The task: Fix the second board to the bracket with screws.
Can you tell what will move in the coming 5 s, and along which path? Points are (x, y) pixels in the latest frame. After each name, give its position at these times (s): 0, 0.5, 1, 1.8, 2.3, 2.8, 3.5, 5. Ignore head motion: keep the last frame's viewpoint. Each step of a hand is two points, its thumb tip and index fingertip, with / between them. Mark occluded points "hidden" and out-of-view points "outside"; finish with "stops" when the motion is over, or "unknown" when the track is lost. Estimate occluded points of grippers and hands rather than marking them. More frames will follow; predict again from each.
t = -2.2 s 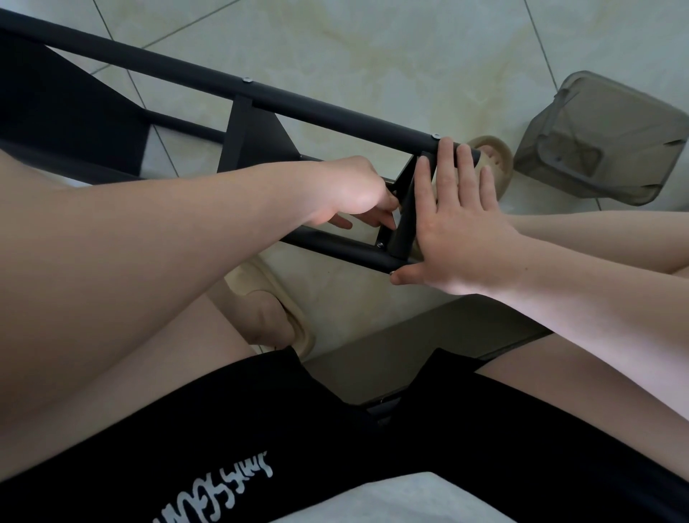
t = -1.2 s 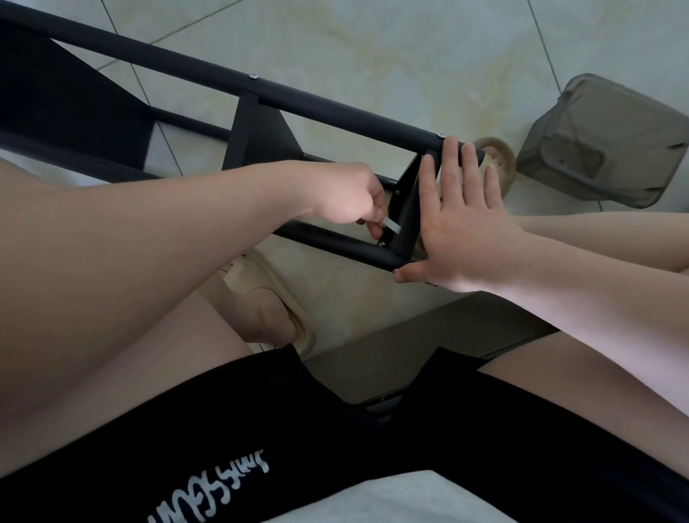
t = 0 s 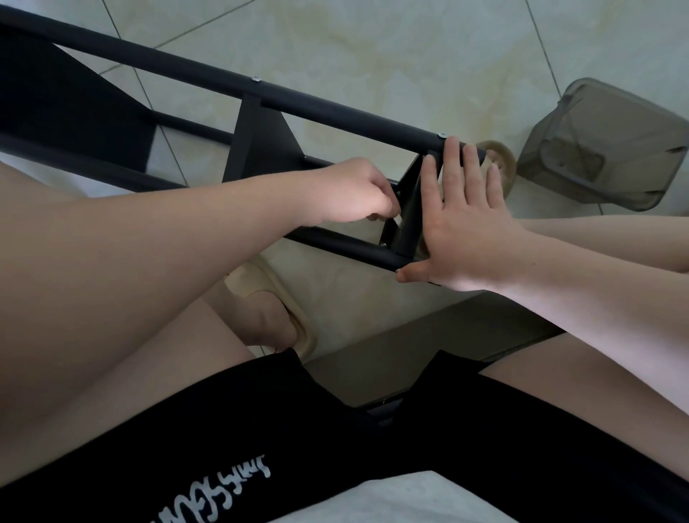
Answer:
black three-tier shelf rack: (262, 156) (263, 155) (263, 155) (263, 154) (263, 153) (263, 155) (257, 145) (175, 12)
small silver wrench: (396, 217) (401, 210) (402, 215) (401, 215) (397, 218) (393, 224) (374, 176) outside
left hand: (393, 209)/(399, 214) (404, 190)/(406, 198) (404, 199)/(406, 205) (400, 200)/(402, 211) (393, 204)/(398, 210) (382, 212)/(387, 222) (351, 163)/(347, 176) outside
right hand: (387, 271)/(433, 151) (389, 270)/(434, 148) (387, 270)/(434, 150) (386, 272)/(434, 152) (387, 272)/(434, 151) (387, 272)/(433, 152) (406, 242)/(428, 132) (349, 24)/outside

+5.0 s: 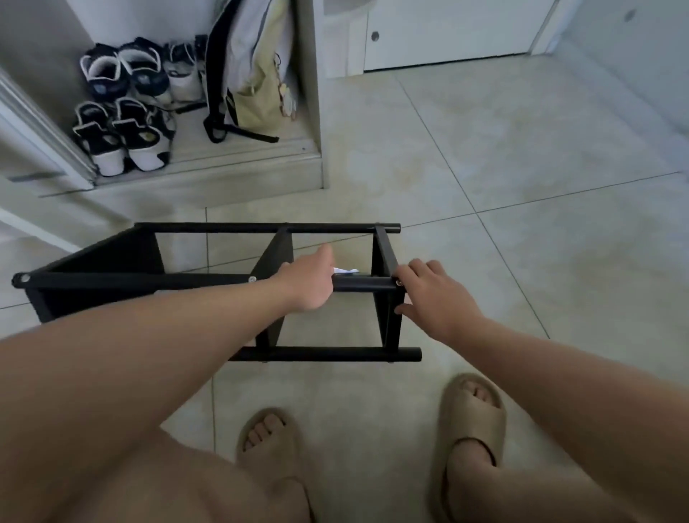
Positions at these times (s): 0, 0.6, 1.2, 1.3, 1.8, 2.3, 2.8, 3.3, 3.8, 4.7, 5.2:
small silver wrench: (342, 271) (331, 348) (350, 330) (349, 330) (361, 331) (361, 331) (362, 334) (361, 330) (362, 329) (357, 335) (355, 340)
left hand: (321, 270)/(324, 272) (314, 342)/(316, 343) (343, 329)/(349, 329) (339, 330)/(344, 328) (360, 321)/(360, 323) (361, 321)/(360, 320) (362, 326)/(360, 325) (360, 320)/(361, 322) (360, 319)/(361, 321) (350, 331)/(352, 333) (345, 342)/(348, 344)
right hand: (395, 306)/(397, 278) (377, 362)/(377, 342) (368, 360)/(363, 286) stops

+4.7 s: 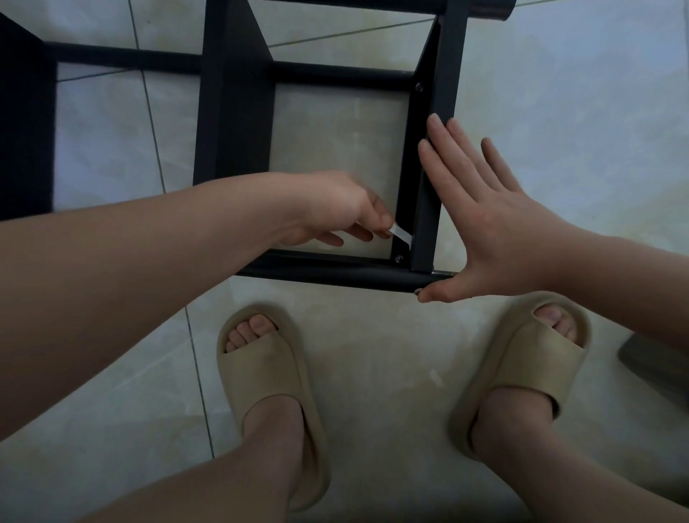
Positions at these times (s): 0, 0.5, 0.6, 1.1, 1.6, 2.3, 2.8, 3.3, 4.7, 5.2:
small silver wrench: (399, 233) (394, 243) (394, 244) (395, 238) (407, 225) (409, 221) (408, 223) (404, 225) (397, 248) (404, 232)
left hand: (387, 224)/(392, 229) (376, 243)/(381, 248) (375, 247)/(380, 252) (384, 226)/(392, 231) (407, 210)/(408, 205) (404, 206)/(408, 209) (407, 208)/(410, 214) (398, 212)/(401, 222) (378, 256)/(383, 261) (398, 216)/(408, 218)

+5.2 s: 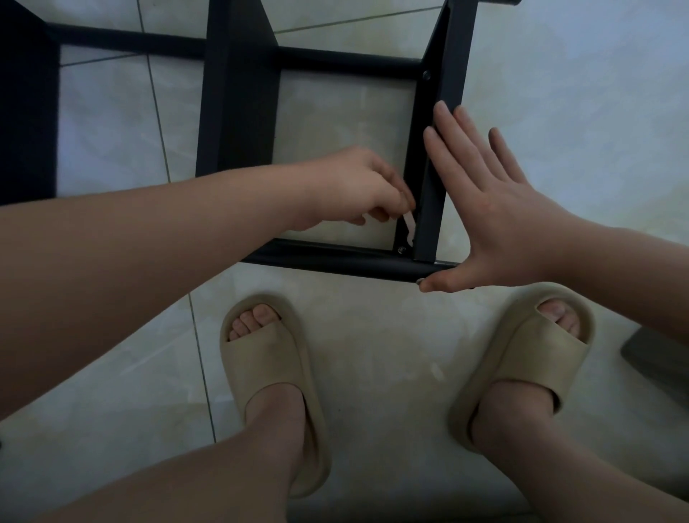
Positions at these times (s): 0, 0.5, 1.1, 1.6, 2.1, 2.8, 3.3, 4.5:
small silver wrench: (410, 223) (416, 208) (412, 211) (415, 210) (411, 215) (403, 224) (399, 235) (412, 211)
left hand: (404, 206)/(414, 208) (416, 194)/(418, 200) (406, 193)/(410, 196) (408, 197)/(414, 200) (404, 202)/(410, 210) (385, 216)/(394, 223) (379, 238)/(388, 243) (411, 191)/(412, 191)

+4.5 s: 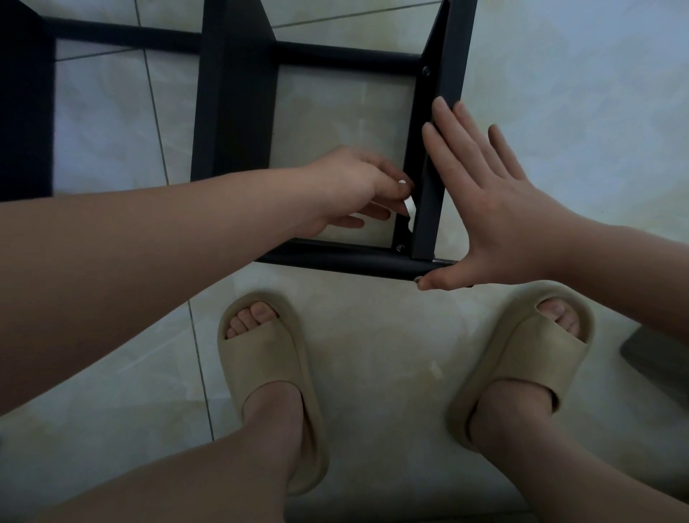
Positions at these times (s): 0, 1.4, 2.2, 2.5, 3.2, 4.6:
black three-tier shelf rack: (236, 99) (235, 99) (235, 100) (234, 102) (222, 103) (34, 302)
small silver wrench: (410, 208) (409, 212) (400, 225) (396, 231) (424, 21) (434, 338)
left hand: (410, 188)/(411, 188) (405, 199)/(408, 210) (383, 221)/(388, 226) (380, 229)/(383, 238) (400, 0)/(401, 17) (329, 320)/(371, 325)
right hand: (410, 279)/(427, 127) (409, 280)/(425, 129) (408, 279)/(426, 128) (409, 280)/(425, 129) (461, 80)/outside (597, 434)/(647, 453)

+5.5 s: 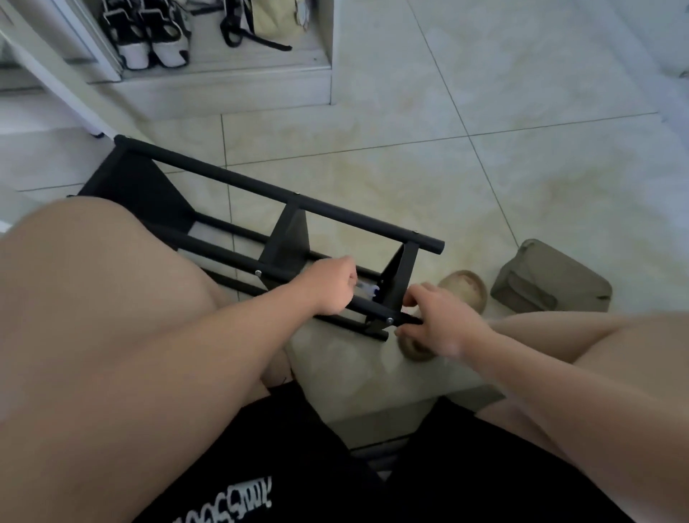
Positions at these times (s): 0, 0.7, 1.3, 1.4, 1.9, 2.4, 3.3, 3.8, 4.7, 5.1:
black three-tier shelf rack: (285, 248) (295, 234) (303, 226) stops
small silver wrench: (364, 287) (378, 279) (393, 269) (394, 268) (391, 273) (393, 274) (394, 278) (389, 283) (382, 296) (387, 280)
left hand: (347, 277)/(351, 282) (367, 265)/(374, 270) (392, 260)/(399, 261) (394, 260)/(400, 260) (389, 258)/(392, 264) (392, 261)/(398, 266) (391, 268)/(395, 273) (384, 273)/(385, 276) (372, 295)/(374, 297) (373, 268)/(385, 275)
right hand: (394, 328)/(404, 306) (387, 325)/(408, 245) (383, 320)/(413, 238) stops

